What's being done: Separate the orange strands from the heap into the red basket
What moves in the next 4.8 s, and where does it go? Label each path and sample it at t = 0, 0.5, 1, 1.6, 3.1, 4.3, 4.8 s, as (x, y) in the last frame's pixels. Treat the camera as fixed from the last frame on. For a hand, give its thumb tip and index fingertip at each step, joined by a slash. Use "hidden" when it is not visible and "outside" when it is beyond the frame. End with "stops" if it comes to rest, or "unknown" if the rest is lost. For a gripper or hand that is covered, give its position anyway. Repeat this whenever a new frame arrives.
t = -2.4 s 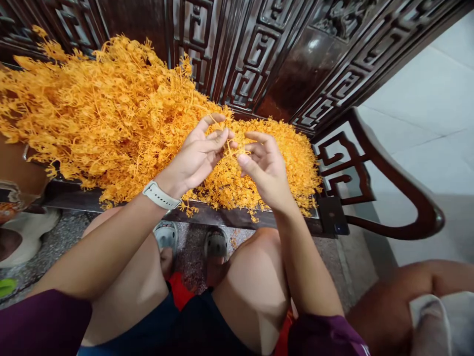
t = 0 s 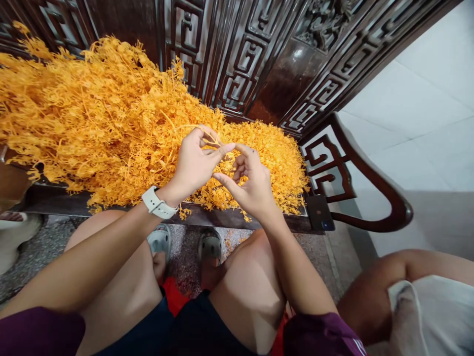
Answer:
orange branching strand: (213, 146) (230, 158) (232, 158) (235, 175) (201, 143) (220, 168) (231, 152)
left hand: (236, 147)/(217, 141) (238, 150)/(232, 150) (245, 163)/(235, 163) (232, 181)/(232, 167) (208, 144)/(203, 132) (238, 195)/(242, 179) (234, 176)/(225, 179)
right hand: (217, 175)/(229, 146) (238, 154)/(239, 148) (242, 155)/(241, 154) (247, 162)/(246, 163) (166, 331)/(187, 321) (232, 165)/(236, 170) (238, 160)/(239, 158)

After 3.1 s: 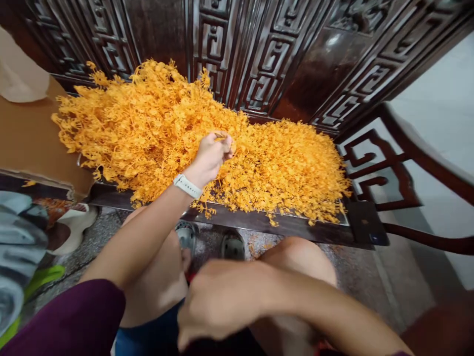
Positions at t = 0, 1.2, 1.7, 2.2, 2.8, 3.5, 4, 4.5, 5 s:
orange branching strand: (226, 146) (245, 170) (256, 154) (255, 164) (264, 148) (261, 137) (217, 115) (259, 155) (206, 115)
left hand: (233, 147)/(227, 136) (263, 198)/(268, 181) (259, 178)/(250, 181) unknown
right hand: (194, 322)/(213, 317) (257, 167)/(262, 172) (264, 162)/(265, 159) (256, 183)/(256, 169) (272, 166)/(278, 154) (257, 177)/(266, 190) (238, 209)/(238, 225) (267, 157)/(262, 161) (229, 261)/(233, 272)

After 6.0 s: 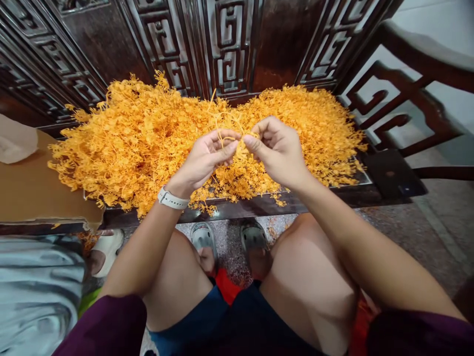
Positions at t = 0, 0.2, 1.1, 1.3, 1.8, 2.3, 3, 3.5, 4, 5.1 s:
orange branching strand: (230, 134) (230, 143) (222, 146) (202, 148) (221, 129) (224, 140) (214, 143) (177, 129) (201, 128) (210, 148)
small orange tuft: hidden hidden (241, 157) (271, 153) hidden hidden hidden hidden hidden hidden
left hand: (243, 143)/(237, 138) (248, 144)/(239, 154) (236, 132)/(222, 156) (205, 115)/(201, 137) (218, 124)/(212, 128) (240, 137)/(226, 141) (224, 135)/(214, 138) (184, 109)/(182, 113) (210, 119)/(199, 126) (228, 145)/(215, 142)
right hand: (240, 145)/(253, 144) (234, 157)/(245, 148) (242, 160)/(241, 160) (269, 151)/(266, 152) (273, 113)/(263, 118) (233, 147)/(244, 141) (216, 156)/(229, 149) (223, 154)/(220, 158) (269, 109)/(266, 116) (233, 190)/(228, 202)

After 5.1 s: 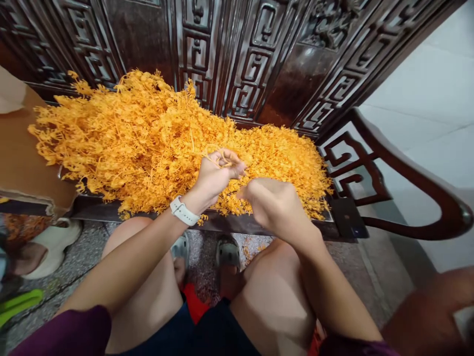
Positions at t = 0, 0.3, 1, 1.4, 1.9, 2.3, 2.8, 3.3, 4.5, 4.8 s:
orange branching strand: (224, 161) (207, 141) (233, 164) (247, 193) hidden hidden hidden hidden hidden hidden
orange branching strand: hidden hidden hidden hidden hidden (253, 187) (268, 178) (246, 165) (232, 160) (242, 170)
left hand: (240, 163)/(230, 158) (229, 146)/(220, 140) (257, 181)/(243, 169) (239, 217)/(249, 223) (230, 225)/(228, 218) (241, 241)/(239, 223) (269, 173)/(266, 179) (249, 151)/(243, 173) (215, 156)/(224, 160) (225, 165)/(231, 166)
right hand: (244, 206)/(237, 216) (250, 195)/(237, 192) (258, 180)/(259, 185) (303, 142)/(274, 160) (243, 175)/(240, 176) (247, 184)/(249, 178) (285, 169)/(276, 176) (267, 156)/(247, 178) (338, 141)/(287, 141) (239, 182)/(243, 167)

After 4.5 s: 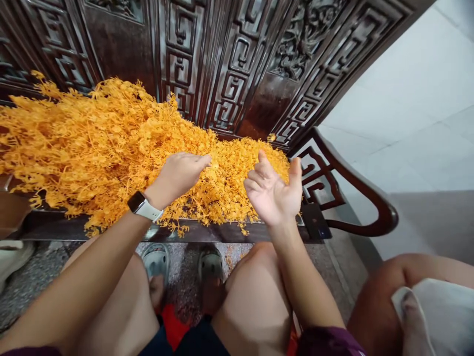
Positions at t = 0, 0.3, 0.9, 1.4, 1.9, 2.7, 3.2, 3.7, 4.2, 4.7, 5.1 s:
orange branching strand: (212, 168) (221, 178) (222, 185) (226, 189) (209, 214) (186, 205) (193, 204) (189, 197) (197, 186) (199, 197) (189, 194)
left hand: (195, 164)/(204, 168) (205, 173)/(211, 174) (238, 174)/(235, 181) (230, 171)/(226, 180) (233, 168)/(228, 181) (212, 156)/(206, 162) (233, 170)/(224, 179) (216, 159)/(209, 169) (221, 158)/(214, 157) (227, 165)/(218, 163) (214, 167)/(208, 162)
right hand: (297, 154)/(259, 152) (218, 190)/(222, 175) (237, 167)/(234, 172) (233, 171)/(232, 173) (230, 178)/(231, 182) (237, 190)/(238, 195) (237, 166)/(233, 175) (249, 166)/(250, 177) (248, 162)/(250, 165) (233, 174)/(236, 178) (245, 187)/(248, 188)

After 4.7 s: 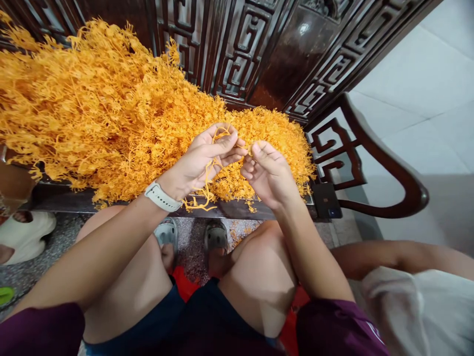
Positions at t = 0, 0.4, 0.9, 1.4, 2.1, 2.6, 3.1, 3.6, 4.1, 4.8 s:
orange branching strand: (209, 173) (198, 170) (181, 170) (191, 177) (247, 122) (272, 93) (260, 167) (316, 140) (321, 141) (335, 140)
left hand: (243, 135)/(232, 132) (226, 138)/(220, 132) (200, 109)/(211, 113) (215, 116)/(223, 129) (222, 108)/(212, 127) (209, 99)/(209, 117) (206, 117)/(204, 122) (201, 109)/(197, 120) (217, 108)/(210, 120) (242, 112)/(234, 126)
right hand: (251, 145)/(253, 152) (269, 161)/(269, 162) (262, 139)/(250, 141) (236, 151)/(240, 154) (289, 127)/(281, 143) (313, 123)/(300, 144) (304, 121)/(299, 149) (329, 118)/(328, 121) (350, 125)/(343, 123) (351, 134)/(358, 139)

